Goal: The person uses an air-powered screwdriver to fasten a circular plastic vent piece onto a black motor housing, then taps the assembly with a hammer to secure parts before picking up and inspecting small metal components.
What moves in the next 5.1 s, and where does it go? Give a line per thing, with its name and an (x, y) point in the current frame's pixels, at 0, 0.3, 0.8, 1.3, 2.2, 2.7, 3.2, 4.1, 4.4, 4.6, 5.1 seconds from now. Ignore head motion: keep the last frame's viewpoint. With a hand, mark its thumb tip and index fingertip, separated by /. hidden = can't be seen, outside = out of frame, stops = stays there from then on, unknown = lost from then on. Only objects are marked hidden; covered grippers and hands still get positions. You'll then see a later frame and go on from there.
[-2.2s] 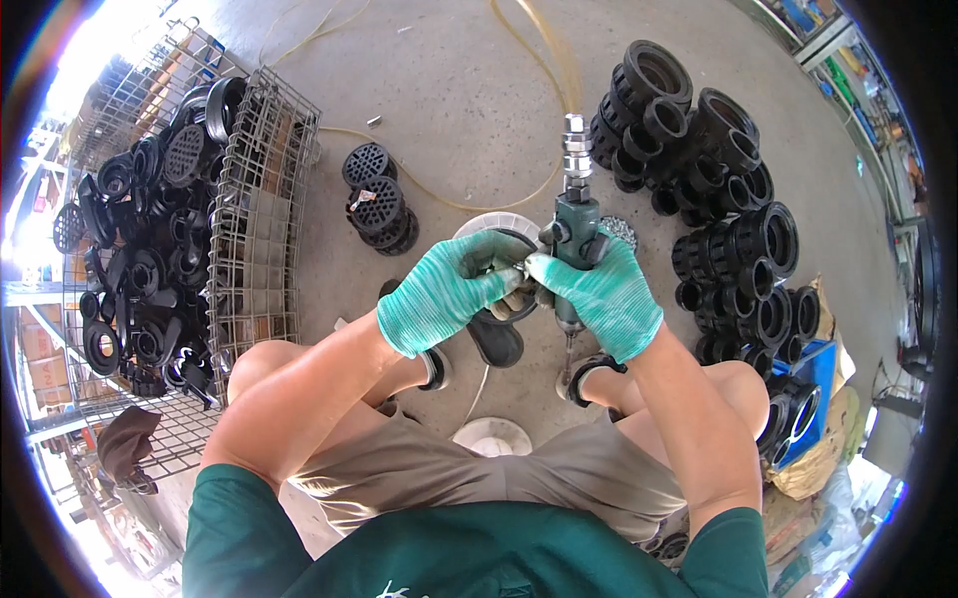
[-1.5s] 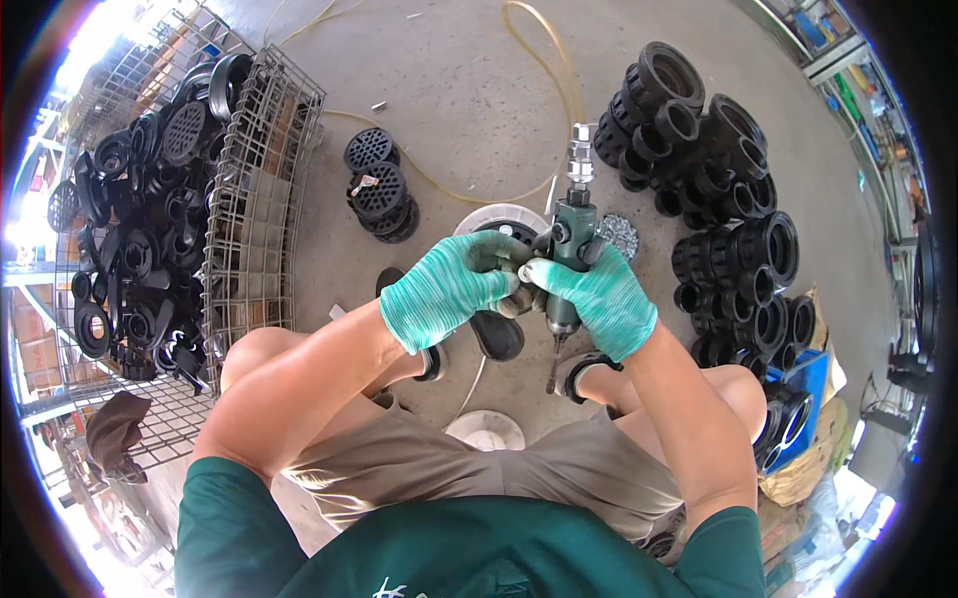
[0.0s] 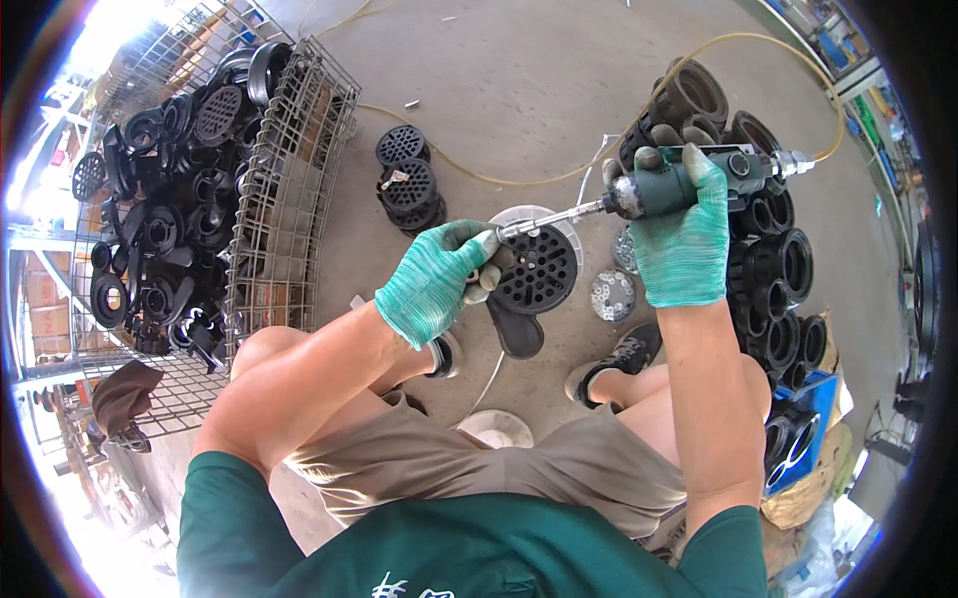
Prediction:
green pneumatic screwdriver: (681, 185) (680, 180) (640, 189) (601, 204) (525, 267) (511, 259) (571, 214) (542, 250) (544, 244) (590, 220) (587, 249)
small silver bolt: (497, 235) (489, 237) (481, 258) (498, 276) hidden hidden hidden hidden hidden hidden hidden
left hand: (494, 234)/(503, 239) (489, 238)/(493, 235) (478, 267)/(484, 255) (495, 279)/(494, 264) (517, 295)/(509, 253) (521, 293)/(508, 248) (460, 235)/(489, 236) (542, 232)/(550, 220) (531, 233)/(536, 214) (534, 227)/(540, 207) (543, 246)/(549, 220)
right hand: (694, 152)/(693, 139) (692, 144)/(691, 136) (627, 157)/(632, 147) (570, 198)/(585, 175) (484, 284)/(488, 250) (477, 284)/(470, 255) (536, 237)/(534, 214) (534, 276)/(524, 229) (538, 264)/(535, 240) (556, 237)/(561, 210) (567, 230)/(574, 217)

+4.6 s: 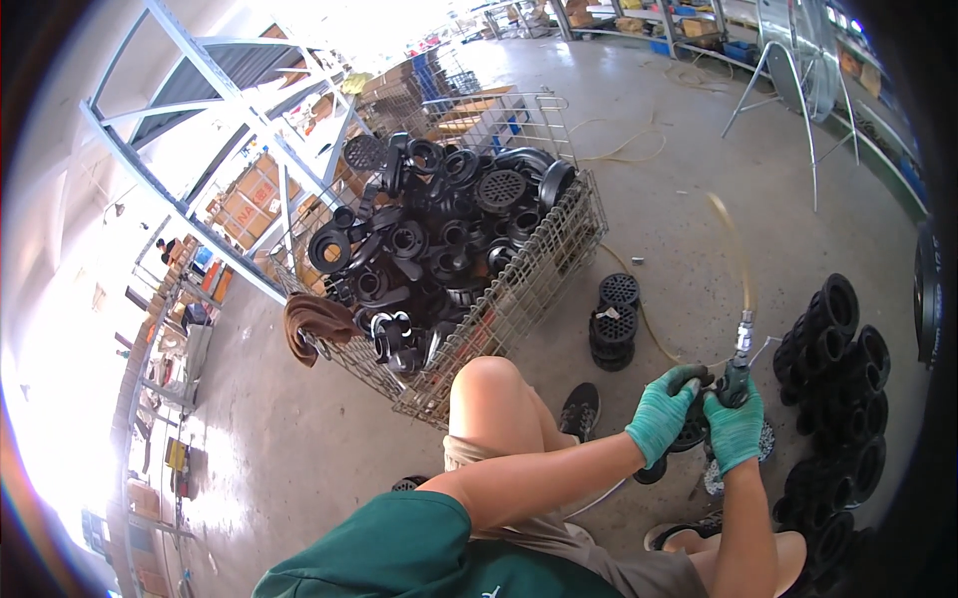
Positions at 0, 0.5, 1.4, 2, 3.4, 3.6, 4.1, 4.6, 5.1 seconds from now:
green pneumatic screwdriver: (733, 389) (724, 409) (722, 398) (718, 405) (792, 395) (802, 395) (798, 390) (785, 391) (769, 399)
small silver bolt: hidden hidden hidden (720, 403) (706, 415) (709, 417) (710, 422) (712, 424) hidden
left hand: (698, 380)/(707, 369) (700, 393)/(710, 377) (687, 396)/(691, 385) (685, 395)/(690, 391) (674, 421)/(676, 413) (675, 424)/(677, 414) (675, 429)/(680, 420) stops
right hand: (708, 394)/(718, 376) (717, 391)/(725, 383) (700, 391)/(708, 383) (696, 405)/(704, 388) (797, 366)/(796, 366) (809, 366)/(812, 367) (802, 362)/(804, 364) (772, 373)/(780, 365) (748, 387)/(762, 372)

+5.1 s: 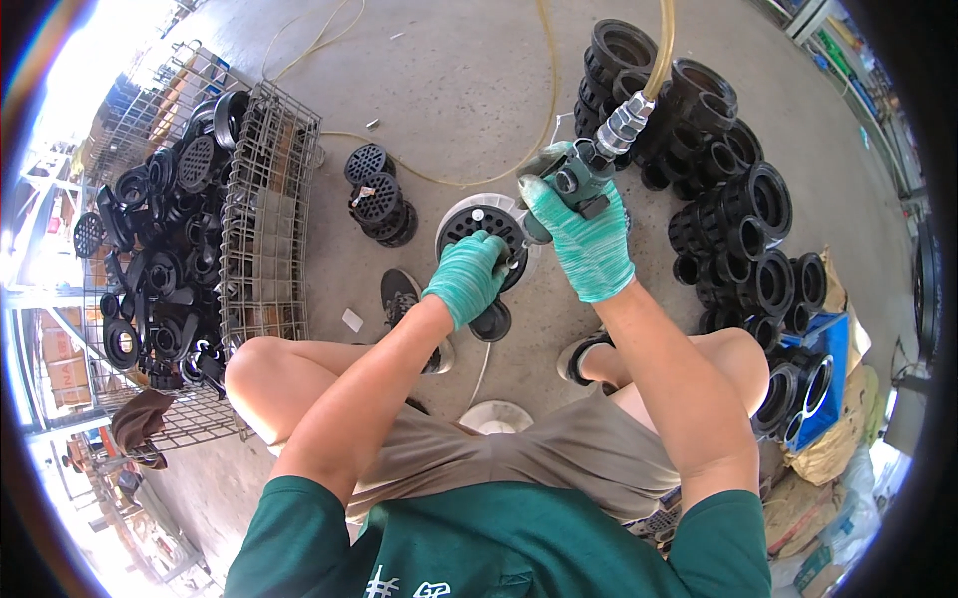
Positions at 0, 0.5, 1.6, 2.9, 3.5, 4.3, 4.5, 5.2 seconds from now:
green pneumatic screwdriver: (573, 184) (527, 222) (509, 231) (470, 149) (460, 183) (405, 235) (445, 184) (567, 243)
black housing with perforated vent fitted: (485, 257) (485, 257) (485, 257) (484, 251) (481, 263) (482, 291) (482, 260) (482, 260)
left hand: (504, 267)/(504, 256) (511, 263)/(512, 250) (523, 266)/(523, 242) (518, 265)/(523, 253) (471, 282)/(457, 240) (476, 277)/(467, 249) (463, 267)/(460, 251) (457, 270)/(457, 258)
right hand: (530, 185)/(541, 157) (485, 249)/(485, 205) (487, 256)/(480, 230) (447, 169)/(450, 144) (437, 206)/(434, 182) (406, 258)/(396, 230) (427, 217)/(419, 174) (554, 227)/(560, 227)

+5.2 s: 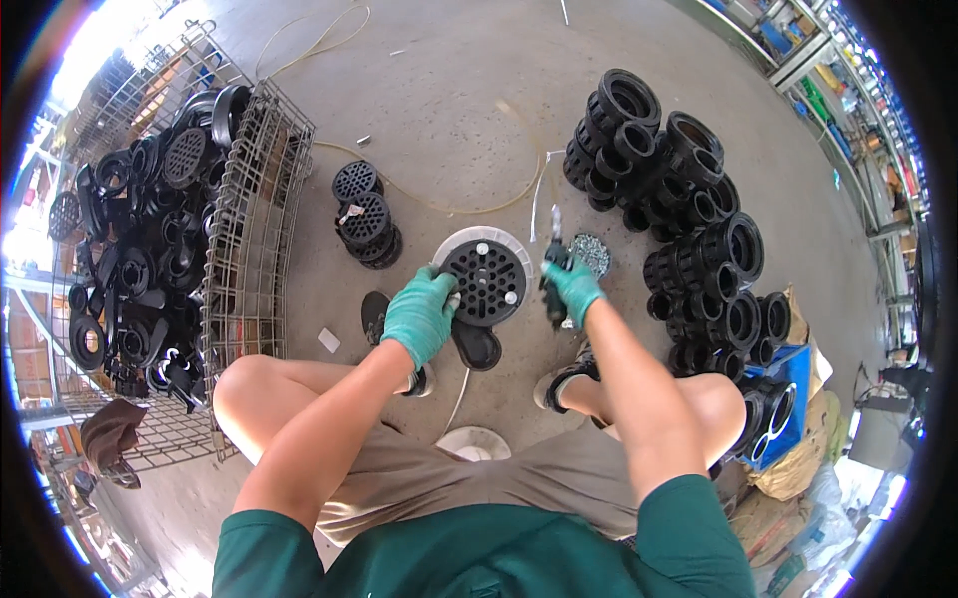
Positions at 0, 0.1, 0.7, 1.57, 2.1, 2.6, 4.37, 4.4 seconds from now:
green pneumatic screwdriver: (555, 280) (541, 301) (518, 328) (525, 340) stops
black housing with perforated vent fitted: (481, 292) (481, 292) (481, 292) (498, 303) (558, 273) (845, 322) hidden hidden
left hand: (451, 300)/(451, 288) (447, 302)/(448, 287) (440, 308)/(443, 294) (502, 317)/(493, 235) (530, 258)/(483, 160) (606, 268)/(590, 189) (349, 147)/(349, 132) (341, 147)/(342, 131)
right hand: (542, 263)/(547, 263) (528, 290)/(532, 289) (513, 331)/(525, 319) (481, 338)/(474, 331) (541, 272)/(526, 256) (829, 314)/(835, 302) (749, 264)/(751, 239) (725, 261)/(725, 232)

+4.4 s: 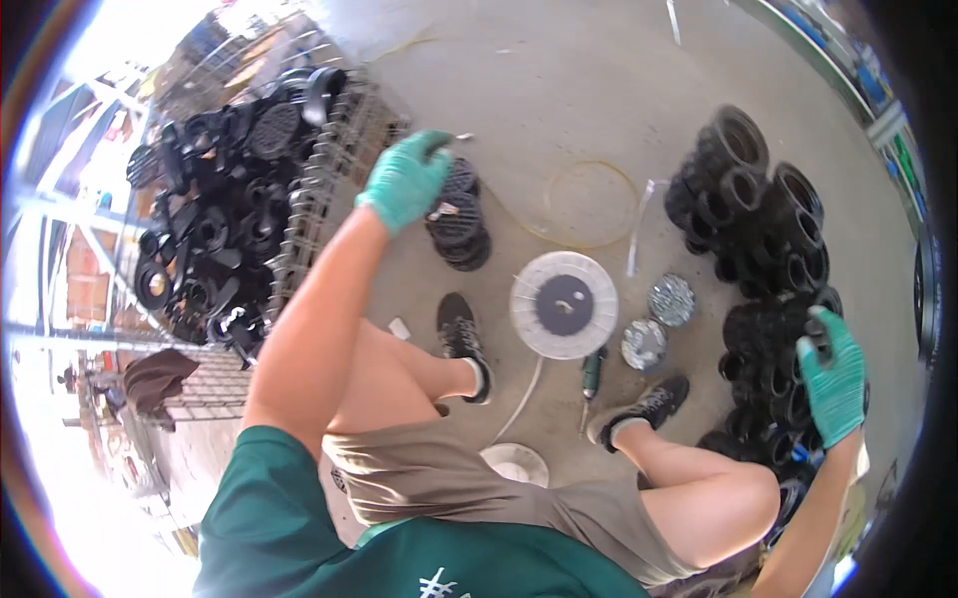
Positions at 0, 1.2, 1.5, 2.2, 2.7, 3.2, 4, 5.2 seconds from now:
black motor housing: hidden hidden hidden hidden (253, 324) (181, 234) (563, 378) (562, 326)
left hand: (447, 148)/(450, 131) (288, 293)/(283, 288) (310, 313)/(285, 284) (260, 332)/(262, 319) (262, 336)/(261, 332) (196, 200)/(188, 195) (586, 373)/(587, 347) (558, 293)/(540, 263)
right hand: (807, 348)/(814, 316) (692, 341)/(690, 319) (695, 343)/(693, 323) (705, 361)/(703, 340) (702, 360)/(702, 337) (674, 347)/(676, 312) (592, 406)/(594, 388) (580, 352)/(571, 341)

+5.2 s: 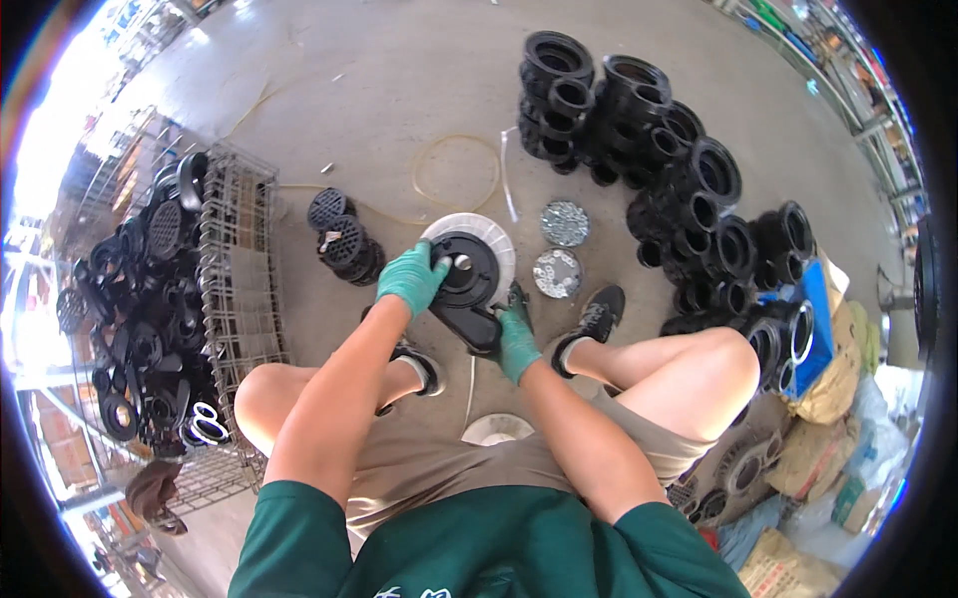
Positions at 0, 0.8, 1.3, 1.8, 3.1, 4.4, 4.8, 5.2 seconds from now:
round black perforated vent piece: (166, 230) (166, 230) (166, 230) (166, 230) (175, 212) (168, 204) (313, 192) (478, 289)
wooden-handled hammer: hidden hidden hidden hidden hidden hidden (609, 446) (621, 426)
left hand: (450, 260)/(424, 243) (465, 266)/(452, 238) (468, 253)/(450, 236) (234, 295)/(211, 278) (199, 215)/(163, 203) (123, 205)/(145, 190) (234, 154)/(275, 148) (435, 332)/(498, 253)
right hand: (497, 304)/(487, 299) (521, 282)/(517, 276) (545, 255)/(541, 239) (569, 290)/(559, 262) (769, 296)/(773, 285) (682, 431)/(679, 419) (608, 475)/(605, 472) (593, 449)/(605, 445)

